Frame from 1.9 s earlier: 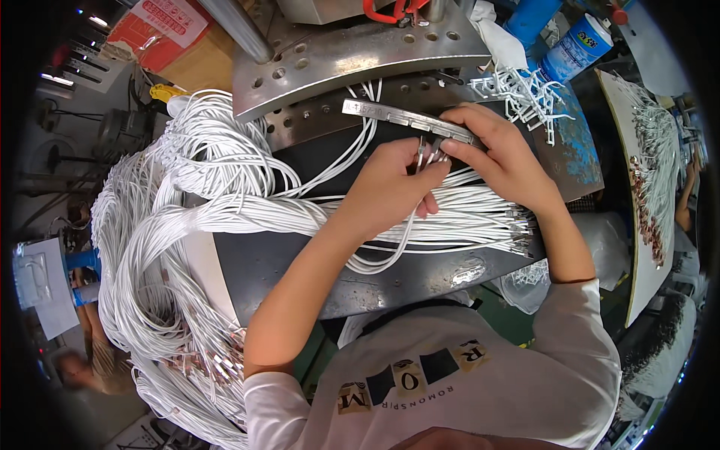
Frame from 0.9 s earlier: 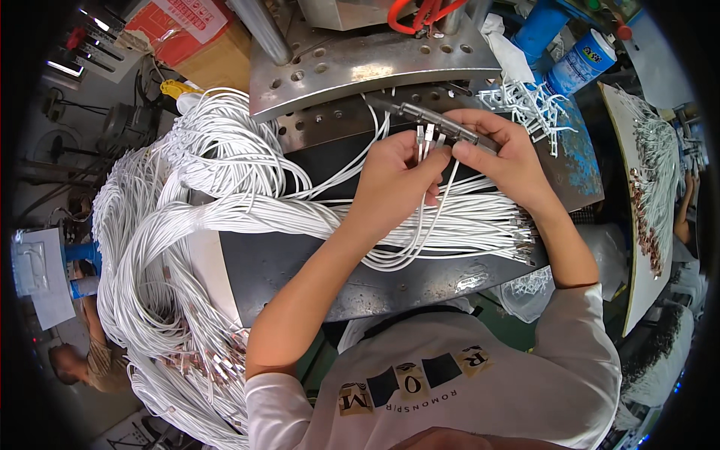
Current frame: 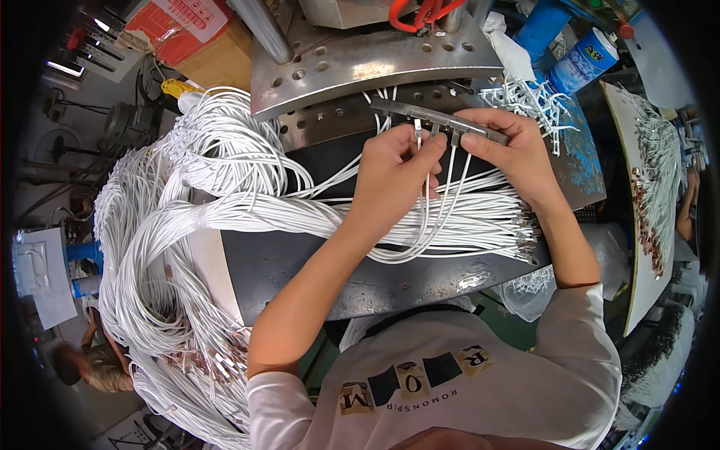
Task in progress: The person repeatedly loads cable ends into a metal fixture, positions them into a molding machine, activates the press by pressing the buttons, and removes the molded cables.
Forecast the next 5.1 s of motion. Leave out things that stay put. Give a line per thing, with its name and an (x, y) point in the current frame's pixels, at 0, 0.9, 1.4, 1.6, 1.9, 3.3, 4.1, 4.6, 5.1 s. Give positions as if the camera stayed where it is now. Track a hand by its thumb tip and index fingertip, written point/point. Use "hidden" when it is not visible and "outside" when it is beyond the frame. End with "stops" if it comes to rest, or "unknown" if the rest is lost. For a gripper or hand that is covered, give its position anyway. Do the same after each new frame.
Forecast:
metal fixture bar: (439, 118) (458, 118) (452, 153) (452, 153) (452, 153) (452, 153) hidden hidden hidden
bunch of four white cables: (441, 193) (450, 190) (454, 202) (454, 202) (454, 202) (454, 202) (396, 133) (390, 124) (389, 125)
left hand: (442, 136)/(439, 151) (437, 137)/(431, 144) (390, 93)/(389, 104) (388, 100)/(391, 116) (383, 100)/(386, 114) (390, 176)/(381, 165) (414, 76)/(399, 90) (381, 83)/(363, 62) (380, 134)/(358, 89)
right hand: (464, 142)/(456, 117) (478, 139)/(476, 114) (438, 86)/(438, 76) (416, 38)/(414, 18) (407, 36)/(404, 12) (509, 134)/(511, 123) (441, 29)/(434, 16) (396, 84)/(396, 72) (431, 113)/(419, 86)

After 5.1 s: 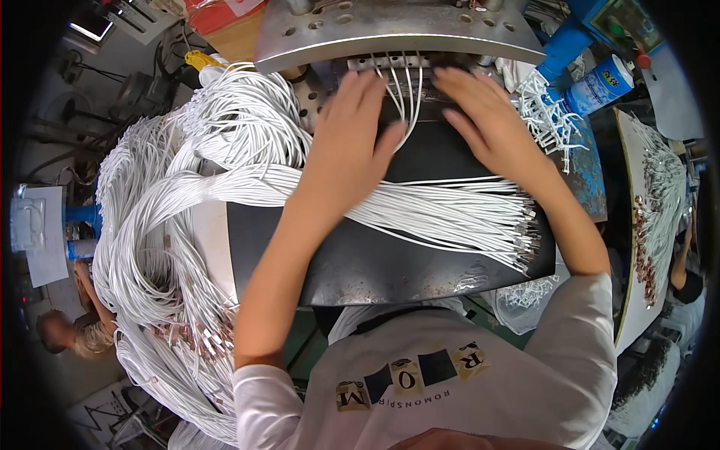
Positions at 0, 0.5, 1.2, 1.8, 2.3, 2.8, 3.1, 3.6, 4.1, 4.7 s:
metal fixture bar: (418, 93) (418, 93) (418, 93) (424, 108) (451, 122) (467, 134) (469, 133) (469, 99) (463, 118) (444, 115)
bunch of four white cables: hidden hidden hidden hidden (415, 178) (471, 224) (480, 227) (441, 195) (425, 198) (434, 194)
left hand: (400, 127)/(384, 82) (309, 290)/(322, 245) (318, 291)/(330, 248) (384, 197)/(383, 181) (399, 187)/(391, 178) (451, 233)/(452, 224) (500, 238)/(501, 239) (465, 162)/(470, 167) (463, 167)/(451, 171) (471, 153)/(461, 162)
right hand: (451, 114)/(442, 87) (516, 271)/(497, 233) (503, 272)/(496, 234) (450, 118)/(455, 104) (477, 141)/(486, 127) (474, 156)/(485, 144) (481, 146)/(488, 130) (486, 149)/(473, 131) (473, 140)/(464, 124) (479, 127)/(457, 119)

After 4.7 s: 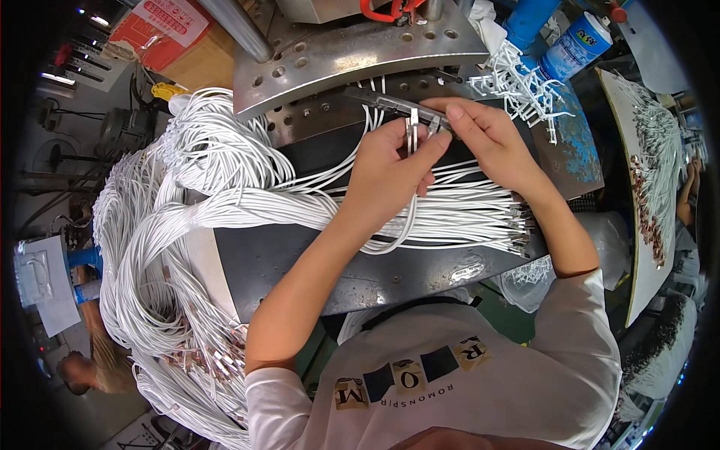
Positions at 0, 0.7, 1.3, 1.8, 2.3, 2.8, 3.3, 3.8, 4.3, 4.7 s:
metal fixture bar: (405, 107) (420, 104) (427, 102) (438, 97) (438, 103) (428, 128) (428, 128) (428, 128) (429, 129) (382, 83)
bunch of four white cables: (372, 116) (372, 116) (372, 116) (372, 116) (372, 116) (363, 101) (352, 104) (180, 146) hidden hidden
bunch of four white cables: (413, 189) (426, 181) (430, 181) (437, 176) (437, 175) (444, 179) (444, 179) (444, 179) (444, 179) (417, 133)
left hand: (444, 140)/(436, 152) (430, 123)/(434, 138) (426, 121)/(427, 139) (417, 118)/(418, 126) (421, 121)/(421, 128) (365, 80)/(364, 85) (373, 99)/(380, 110) (213, 136)/(224, 124) (342, 155)/(329, 142) (442, 171)/(432, 158)
right hand: (448, 112)/(425, 107) (446, 127)/(437, 102) (452, 121)/(442, 102) (462, 115)/(454, 101) (461, 125)/(455, 103) (447, 117)/(444, 109) (398, 37)/(389, 10) (416, 43)/(408, 26) (474, 123)/(480, 117) (448, 79)/(444, 67)

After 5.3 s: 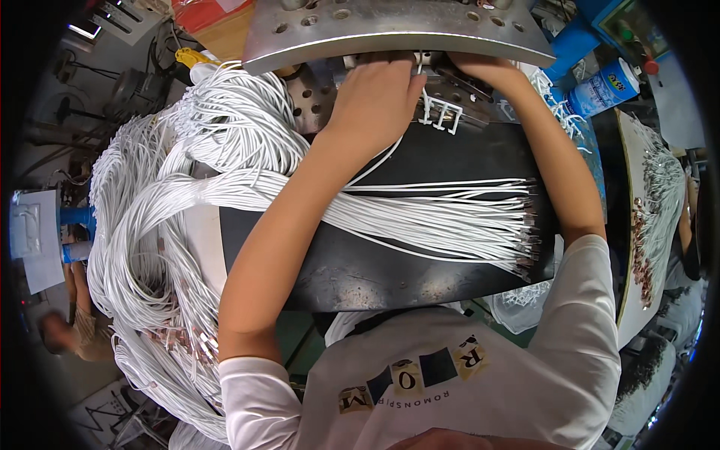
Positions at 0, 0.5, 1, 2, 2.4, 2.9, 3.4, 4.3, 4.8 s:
metal fixture bar: (441, 108) (441, 108) (441, 108) (441, 108) (433, 104) (455, 131) (460, 137) (443, 121) (452, 116)
bunch of four white cables: (398, 137) (402, 120) (413, 124) stops
bunch of four white cables: hidden hidden hidden hidden hidden (425, 179) (487, 233) (440, 210) (433, 201)
white plastic molding runner: (436, 112) (436, 112) (436, 112) (436, 112) (436, 112) (465, 139) hidden hidden hidden
left hand: (419, 83)/(403, 80) (395, 67)/(380, 40) (370, 277)/(376, 231) (328, 299)/(332, 248) (396, 210)/(403, 173) (402, 191)/(388, 183) (473, 244)/(472, 243) (473, 174)/(469, 182) (470, 156)/(460, 167)
right hand: (441, 42)/(439, 26) (408, 74)/(406, 49) (497, 258)/(492, 218) (504, 272)/(499, 232) (458, 114)/(457, 97) (475, 135)/(478, 127) (501, 143)/(512, 127) (475, 164)/(469, 152) (478, 130)/(459, 119)

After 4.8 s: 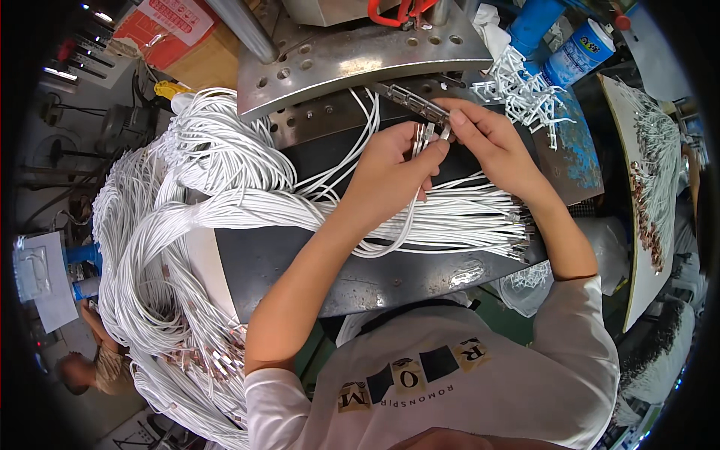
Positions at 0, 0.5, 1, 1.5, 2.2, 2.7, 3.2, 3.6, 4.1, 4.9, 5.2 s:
metal fixture bar: (423, 108) (434, 107) (435, 103) (432, 112) (449, 113) (435, 133) (437, 136) (442, 135) stops
bunch of four white cables: (369, 126) (369, 126) (369, 126) (369, 126) (369, 126) (369, 126) (369, 126) (369, 126) (369, 126) (353, 119) (180, 143)
bunch of four white cables: (414, 196) (420, 187) (433, 182) (434, 186) stops
left hand: (445, 145)/(438, 157) (437, 133)/(438, 145) (431, 124)/(433, 138) (436, 130)/(433, 142) (426, 128)/(426, 138) (504, 189)/(503, 226) (581, 438)/(584, 438) (597, 409)/(585, 421) (551, 283)/(543, 280) (366, 102)/(368, 121) (199, 155)/(206, 144)
right hand: (450, 118)/(431, 110) (453, 124)/(440, 106) (457, 128)/(448, 104) (454, 133)/(448, 110) (472, 132)/(469, 109) (461, 151)/(455, 130) (461, 150)/(458, 133) (463, 149)/(459, 135) (441, 77)/(438, 60) (404, 33)/(397, 14) (423, 46)/(418, 32)

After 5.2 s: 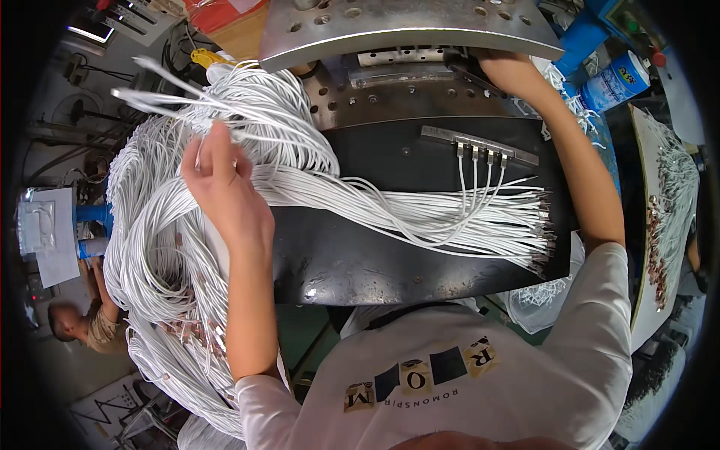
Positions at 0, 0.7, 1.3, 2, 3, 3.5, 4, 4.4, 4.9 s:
metal fixture bar: hidden (432, 97) (432, 97) (432, 97) (432, 97) (432, 97) (431, 97) (473, 123) (482, 134)
bunch of four white cables: (479, 196) (479, 196) (439, 103) (419, 113) stops
white plastic molding runner: hidden (445, 104) (445, 104) (445, 104) (445, 104) (445, 104) (445, 104) (476, 135) (545, 102)
left hand: (234, 124)/(242, 114) (467, 179)/(460, 165) (450, 81)/(433, 93) (412, 68)/(392, 42) (316, 295)/(334, 244) (321, 294)/(334, 245) (408, 218)/(427, 172) (402, 193)/(400, 179) (414, 189)/(409, 181)
right hand: (467, 50)/(464, 35) (516, 155)/(523, 146) (466, 45)/(461, 25) (424, 80)/(418, 56) (529, 272)/(511, 230) (527, 269)/(510, 233) (470, 106)/(466, 83) (481, 147)/(480, 134) (552, 107)/(556, 100)

